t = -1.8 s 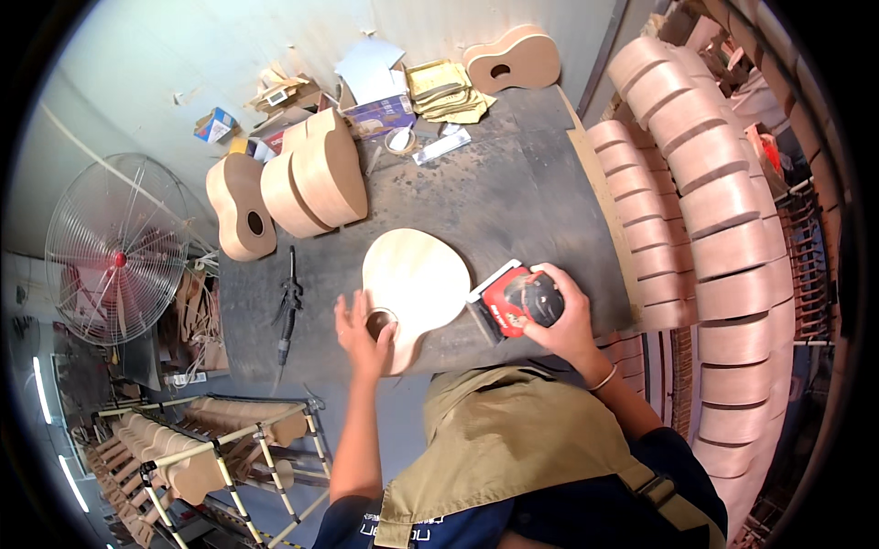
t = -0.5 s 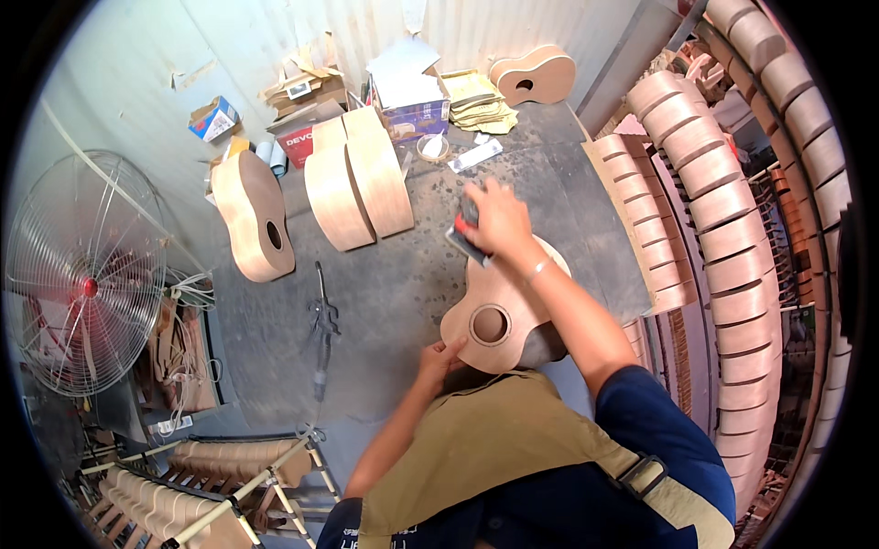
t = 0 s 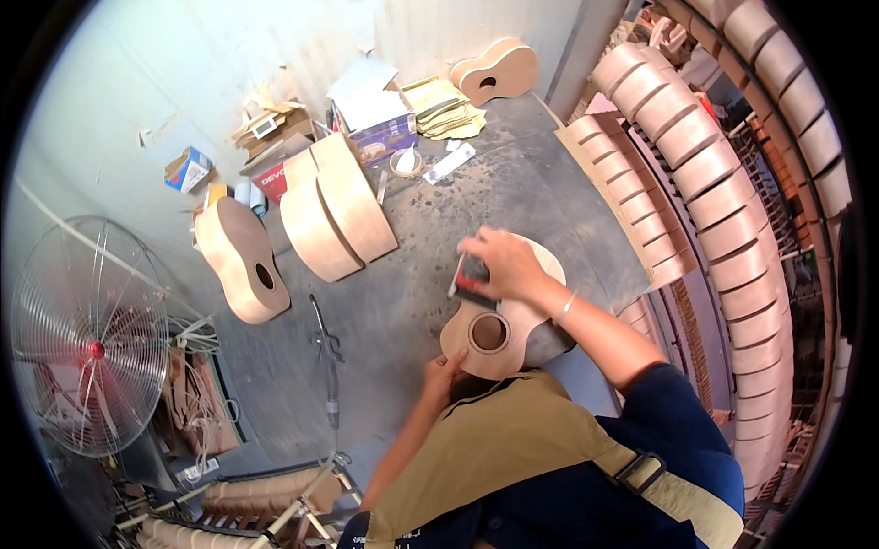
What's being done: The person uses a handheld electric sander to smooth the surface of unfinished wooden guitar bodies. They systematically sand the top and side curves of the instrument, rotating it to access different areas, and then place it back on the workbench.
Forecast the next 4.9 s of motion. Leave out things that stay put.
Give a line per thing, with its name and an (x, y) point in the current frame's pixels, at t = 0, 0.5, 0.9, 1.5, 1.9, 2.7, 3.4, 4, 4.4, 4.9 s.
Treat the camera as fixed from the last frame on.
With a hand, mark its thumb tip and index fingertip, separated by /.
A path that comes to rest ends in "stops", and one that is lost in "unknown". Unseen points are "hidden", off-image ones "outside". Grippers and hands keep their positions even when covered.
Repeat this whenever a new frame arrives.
unfinished wooden guitar body: (505, 310) (475, 295) (489, 298) (484, 295) (499, 304) (504, 285) (492, 294) (487, 313) (501, 301) (519, 294)
red and black electric sander: (475, 277) (500, 292) (537, 306) (527, 289) (457, 275) (429, 323) (524, 319) (600, 259) (617, 257) (611, 261)
left hand: (463, 349)/(463, 351) (454, 350)/(458, 353) (452, 349)/(458, 348) (454, 350)/(457, 347) (431, 343)/(456, 342) (443, 347)/(453, 337) (436, 340)/(449, 341) (457, 362)/(415, 325) (546, 308)/(527, 260) (542, 313)/(508, 266)
right hand: (474, 281)/(464, 253) (496, 301)/(491, 275) (531, 306)/(538, 281) (523, 283)/(533, 258) (452, 271)/(454, 237) (429, 330)/(419, 299) (525, 334)/(528, 299) (605, 266)/(624, 232) (627, 262)/(635, 230) (617, 272)/(606, 226)

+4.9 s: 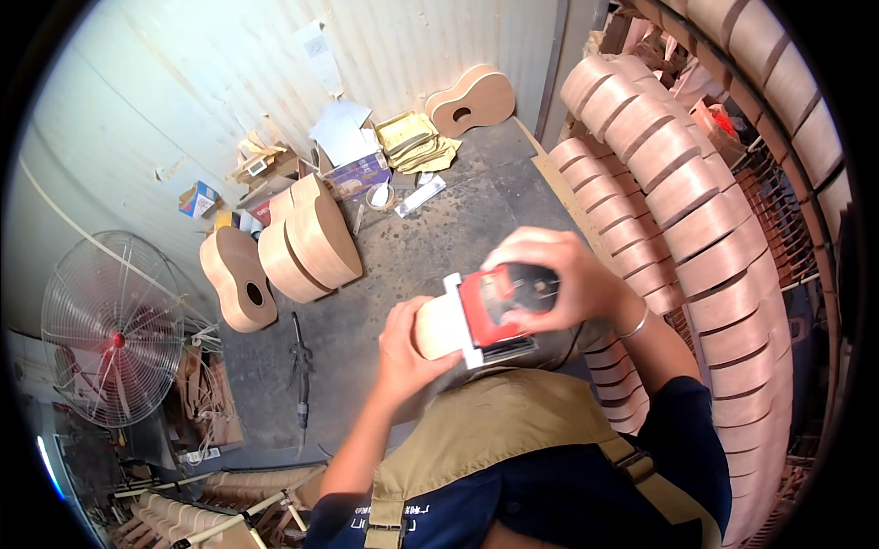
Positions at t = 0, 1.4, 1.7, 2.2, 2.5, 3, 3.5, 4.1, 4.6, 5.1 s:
unfinished wooden guitar body: (439, 329) (400, 355) (389, 351) (366, 354) (386, 349) (458, 332) (432, 337) (446, 326) (452, 316) (449, 336)
red and black electric sander: (500, 307) (407, 323) (465, 318) (433, 332) (427, 324) (516, 304) (473, 313) (557, 312) (577, 336) (505, 327)
left hand: (463, 348)/(430, 302) (434, 371)/(391, 320) (379, 393)/(338, 346) (360, 396)/(320, 351) (390, 385)/(353, 332) (463, 366)/(441, 312) (438, 367)/(418, 317) (423, 358)/(393, 311) (414, 359)/(387, 325) (452, 361)/(431, 310)
right hand: (512, 318)/(491, 273) (425, 331)/(385, 297) (480, 327)/(461, 286) (456, 342)/(432, 304) (445, 335)/(411, 295) (534, 305)/(519, 260) (481, 318)/(458, 280) (566, 311)/(564, 274) (582, 341)/(593, 301) (511, 331)/(503, 297)

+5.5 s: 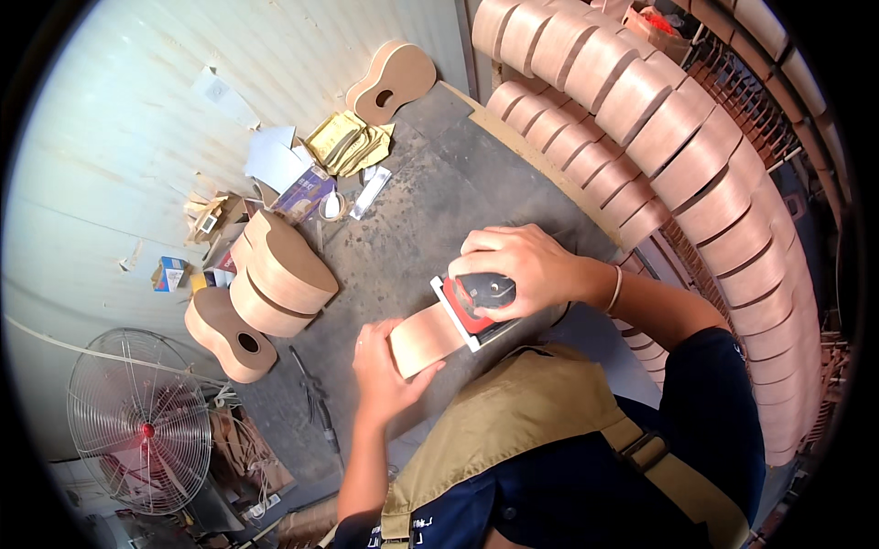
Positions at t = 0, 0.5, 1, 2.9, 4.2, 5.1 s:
unfinished wooden guitar body: (429, 338) (414, 341) (414, 347) (391, 334) (433, 298) (430, 297)
red and black electric sander: (474, 301) (458, 314) (478, 309) (514, 293) (481, 247) (417, 256)
left hand: (440, 363)/(397, 325) (434, 366)/(386, 331) (403, 383)/(355, 355) (393, 359)/(365, 322) (459, 347)/(415, 318) (460, 339)/(449, 305)
right hand: (481, 308)/(460, 277) (466, 327)/(447, 294) (494, 320)/(474, 291) (523, 307)/(534, 270) (487, 260)/(487, 200) (427, 278)/(397, 235)

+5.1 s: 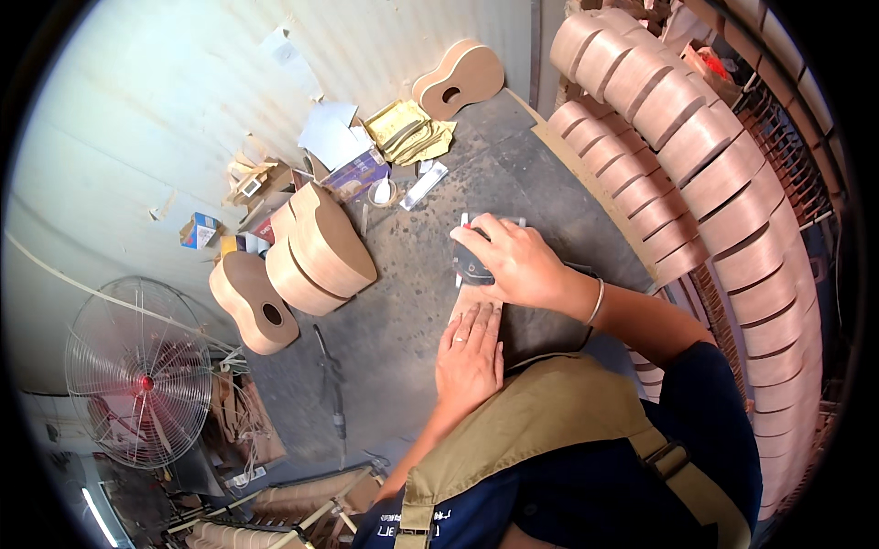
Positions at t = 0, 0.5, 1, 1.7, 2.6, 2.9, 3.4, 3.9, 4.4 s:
unfinished wooden guitar body: (477, 299) (479, 295) (479, 288) (475, 315) (479, 317) (509, 281) (446, 348) (414, 369) (392, 377)
red and black electric sander: (475, 257) (465, 235) (474, 224) (466, 257) (549, 231) (616, 242) (512, 302) (488, 334) (421, 372)
left hand: (498, 345)/(493, 310) (495, 340)/(492, 314) (486, 334)/(488, 322) (480, 344)/(484, 325) (504, 284)/(460, 255) (507, 318)/(475, 276) (446, 380)/(417, 337) (411, 401)/(381, 363) (418, 395)/(383, 358)
right hand: (479, 281)/(461, 232) (476, 266)/(446, 216) (467, 222)/(452, 186) (457, 260)/(434, 208) (555, 224)/(550, 193) (629, 252)/(616, 198) (528, 310)/(493, 273) (508, 346)/(483, 307) (443, 379)/(388, 354)

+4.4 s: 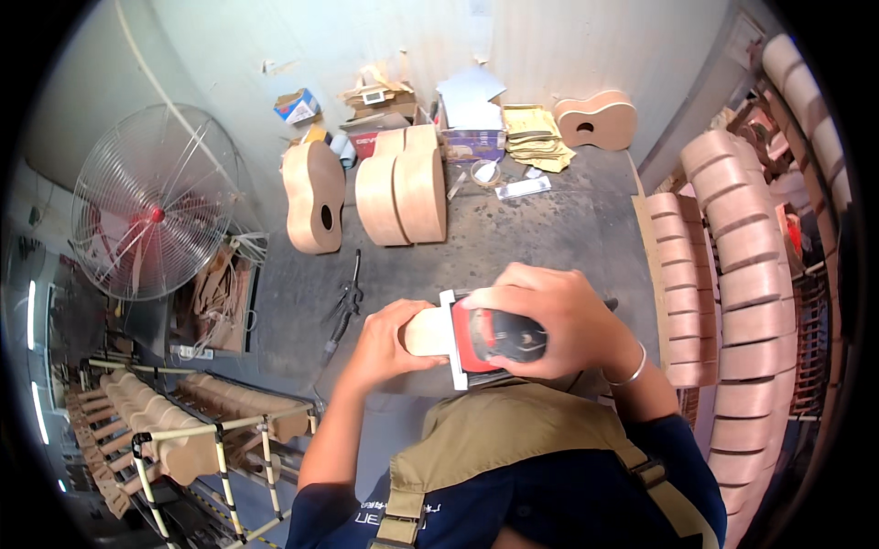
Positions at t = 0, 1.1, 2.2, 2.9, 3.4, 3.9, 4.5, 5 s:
unfinished wooden guitar body: (429, 332) (389, 342) (390, 345) (375, 350) (384, 348) (367, 354) (403, 335) (489, 308)
red and black electric sander: (490, 338) (440, 331) (437, 338) (434, 339) (441, 339) (460, 330) (531, 327) (601, 335)
left hand: (444, 361)/(430, 311) (401, 370)/(369, 322) (402, 373)/(367, 325) (374, 378)/(336, 338) (386, 379)/(346, 335) (343, 389)/(307, 353) (381, 283)/(343, 266) (460, 347)/(431, 307)
right hand: (501, 354)/(474, 306) (452, 345)/(435, 308) (438, 353)/(428, 317) (441, 357)/(423, 323) (441, 354)/(423, 323) (465, 341)/(471, 304) (539, 334)/(556, 307) (603, 349)/(629, 320)

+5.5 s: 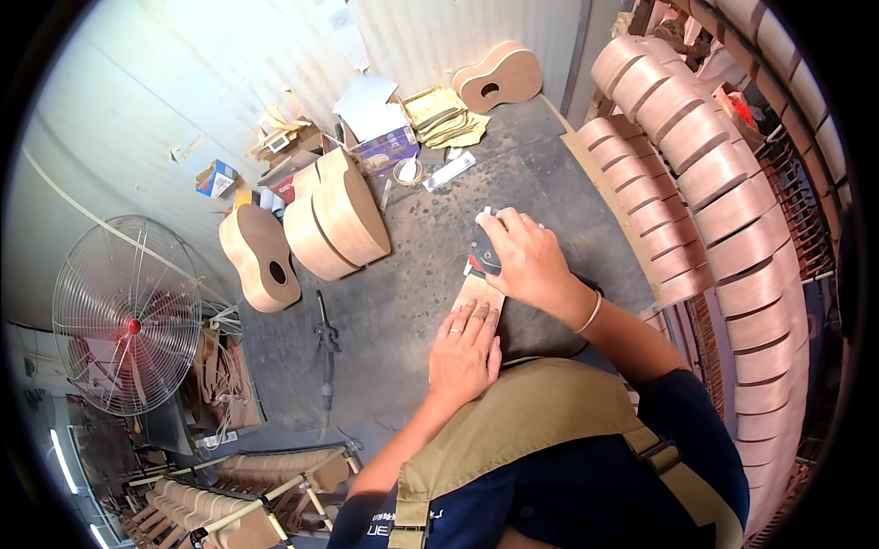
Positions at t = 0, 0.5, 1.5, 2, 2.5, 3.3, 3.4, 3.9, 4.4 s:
unfinished wooden guitar body: (479, 295) (474, 304) (469, 314) (469, 319) (476, 299) (473, 301) (471, 305) (481, 290) (476, 296)
red and black electric sander: (486, 255) (478, 264) (472, 268) (468, 272) (476, 234) (478, 245) (480, 247) (487, 224) (489, 232)
left hand: (492, 342)/(495, 311) (488, 341)/(493, 313) (485, 341)/(487, 318) (483, 342)/(484, 327) (491, 347)/(490, 317) (486, 353)/(486, 316) (484, 355)/(487, 317) (480, 355)/(489, 324) (475, 354)/(484, 316)
right hand: (490, 265)/(483, 223) (477, 270)/(472, 226) (464, 274)/(465, 231) (459, 279)/(462, 234) (479, 262)/(467, 215) (474, 246)/(459, 200) (477, 248)/(458, 204) (482, 211)/(468, 177) (483, 224)/(467, 187)

